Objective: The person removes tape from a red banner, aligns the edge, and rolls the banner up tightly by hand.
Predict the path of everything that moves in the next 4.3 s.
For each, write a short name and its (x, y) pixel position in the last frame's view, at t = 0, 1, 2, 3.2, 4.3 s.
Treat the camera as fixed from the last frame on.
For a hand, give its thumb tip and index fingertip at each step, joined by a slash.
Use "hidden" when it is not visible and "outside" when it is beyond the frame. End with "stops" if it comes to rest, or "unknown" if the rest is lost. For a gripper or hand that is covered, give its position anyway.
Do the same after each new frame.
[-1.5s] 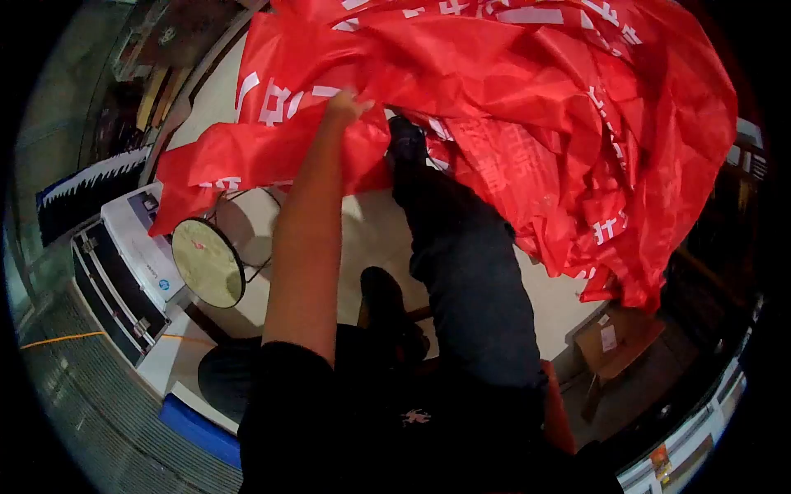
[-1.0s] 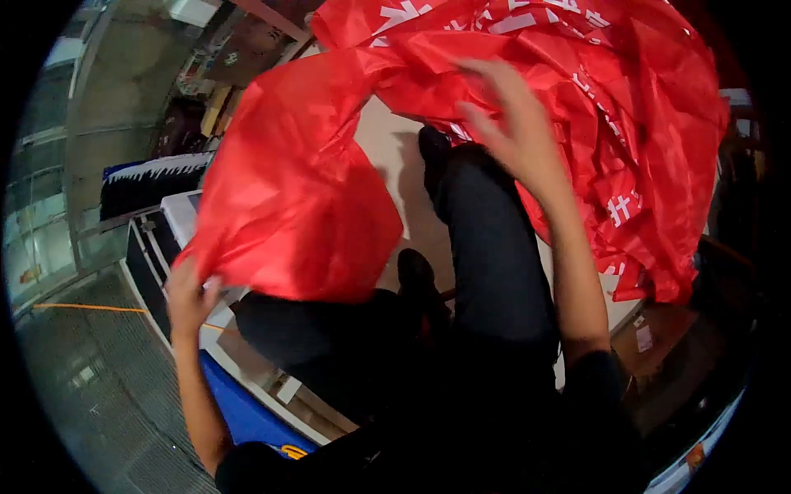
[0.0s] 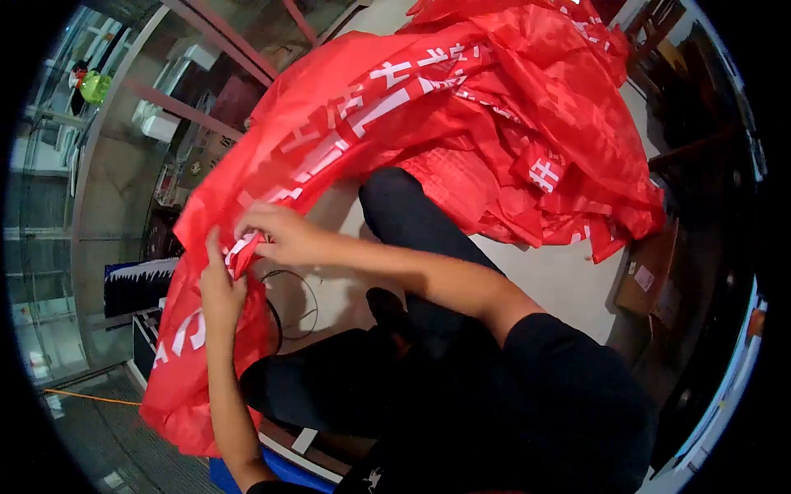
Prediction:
red banner with white lettering: (278, 179) (327, 146) (302, 223) (299, 220) hidden
left hand: (243, 281)/(226, 240) (321, 220)/(307, 161) (167, 329)/(166, 305) (269, 294)/(268, 247) unknown
right hand: (256, 251)/(239, 233) (289, 267)/(282, 255) (436, 179)/(441, 156) (327, 261)/(319, 239) unknown

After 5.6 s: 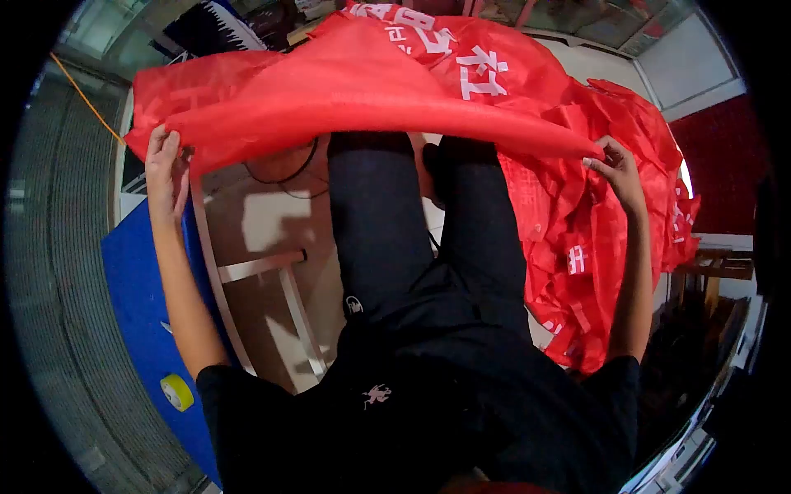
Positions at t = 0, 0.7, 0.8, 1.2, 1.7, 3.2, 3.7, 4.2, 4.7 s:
red banner with white lettering: (365, 93) (417, 32) (419, 33) (442, 31) (428, 65) (438, 128) (417, 128) (425, 119) (492, 132)

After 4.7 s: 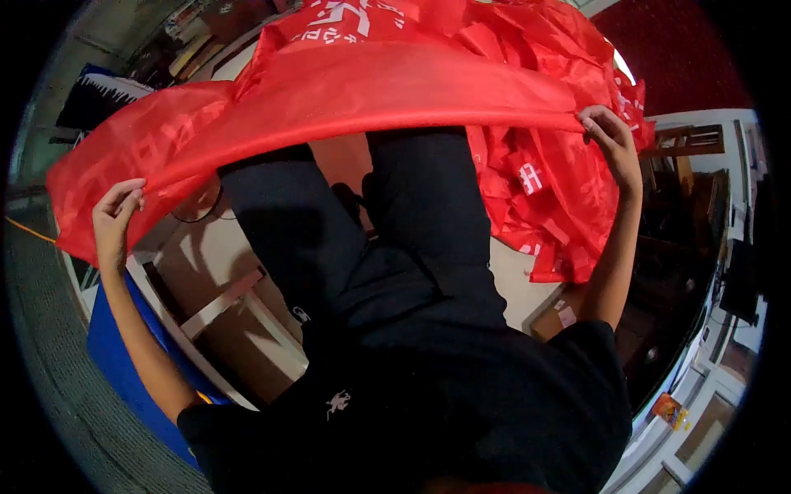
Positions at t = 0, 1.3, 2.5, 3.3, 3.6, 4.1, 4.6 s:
red banner with white lettering: (352, 84) (317, 85) (317, 78) (314, 69) (313, 75) (328, 78) (351, 78)
left hand: (135, 191)/(138, 179) (147, 174)/(150, 156) (160, 166)/(163, 148) (155, 130)/(161, 116) (167, 155)/(171, 136) (158, 154)/(161, 148) (154, 153)/(157, 146)
right hand: (588, 120)/(584, 115) (582, 137)/(578, 124) (582, 149)/(579, 136) (599, 118)/(591, 115) (594, 129)/(587, 122) (574, 149)/(574, 133) (564, 142)/(561, 128)

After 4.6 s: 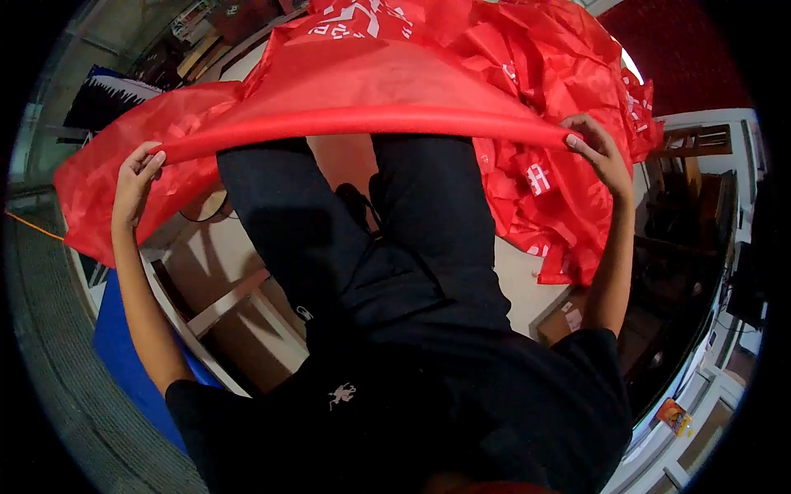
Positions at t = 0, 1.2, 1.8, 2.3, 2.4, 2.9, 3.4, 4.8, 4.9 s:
red banner with white lettering: (352, 80) (343, 76) (323, 77) (324, 78) (320, 78) (320, 83) (320, 87) (314, 83) (312, 84)
left hand: (161, 155)/(164, 148) (150, 154)/(156, 144) (160, 157)/(164, 140) (161, 158)/(164, 149) (157, 155)/(161, 146) (164, 158)/(166, 141) (171, 177)/(172, 157) (169, 165)/(177, 155) (170, 169)/(178, 158)
right hand: (569, 142)/(566, 128) (599, 124)/(594, 116) (595, 126)/(591, 109) (597, 118)/(594, 110) (597, 117)/(594, 110) (600, 117)/(597, 112) (596, 121)/(593, 104) (588, 117)/(584, 108) (587, 122)/(582, 110)

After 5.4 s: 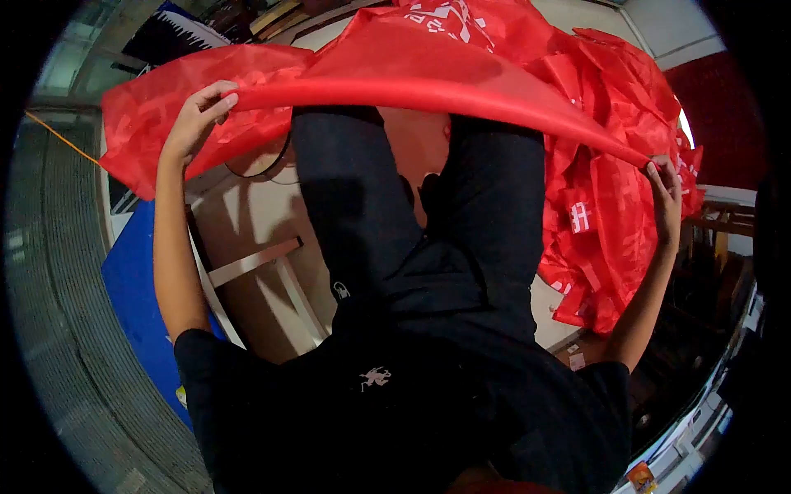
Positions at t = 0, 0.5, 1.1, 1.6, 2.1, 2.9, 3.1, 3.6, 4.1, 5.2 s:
red banner with white lettering: (418, 65) (419, 66) (416, 67) (413, 68) (412, 66) (437, 73) (442, 72) (436, 73) (424, 69) (447, 51)
left hand: (233, 99)/(238, 94) (241, 100)/(253, 89) (238, 104)/(247, 93) (241, 102)/(245, 95) (226, 91)/(233, 82) (236, 124)/(242, 105) (235, 126)/(242, 103) (235, 108)/(243, 101) (236, 100)/(239, 96) (371, 84)/(373, 66)
right hand: (648, 166)/(647, 164) (642, 163)/(637, 154) (642, 172)/(638, 163) (639, 164)/(638, 155) (643, 150)/(640, 140) (637, 159)/(636, 138) (636, 156)/(634, 138) (643, 150)/(642, 145) (610, 180)/(615, 151) (529, 111)/(522, 87)

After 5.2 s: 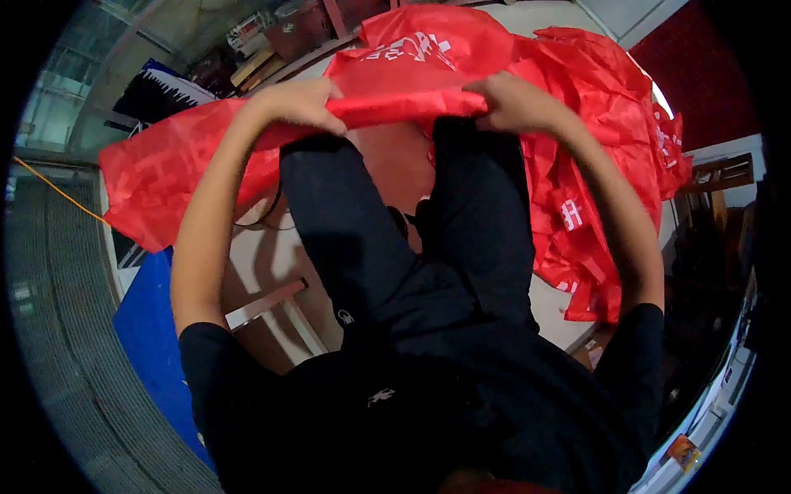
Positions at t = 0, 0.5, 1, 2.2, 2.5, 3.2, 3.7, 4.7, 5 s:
red banner with white lettering: (402, 84) (395, 50) (381, 114) (392, 116) (395, 119) (382, 126) (382, 123) (375, 130) (379, 130)
left hand: (339, 127)/(340, 110) (311, 73)/(317, 54) (295, 209)/(294, 197) (261, 179)/(261, 172) (321, 156)/(318, 136) (384, 178)/(377, 164) (364, 175)/(361, 162) (346, 187)/(345, 178) (352, 177)/(350, 166)
right hand: (487, 124)/(477, 102) (506, 77)/(497, 64) (529, 160)/(515, 151) (538, 129)/(527, 102) (497, 146)/(488, 132) (427, 172)/(421, 158) (448, 152)/(447, 138) (473, 145)/(470, 131) (466, 151)/(459, 137)

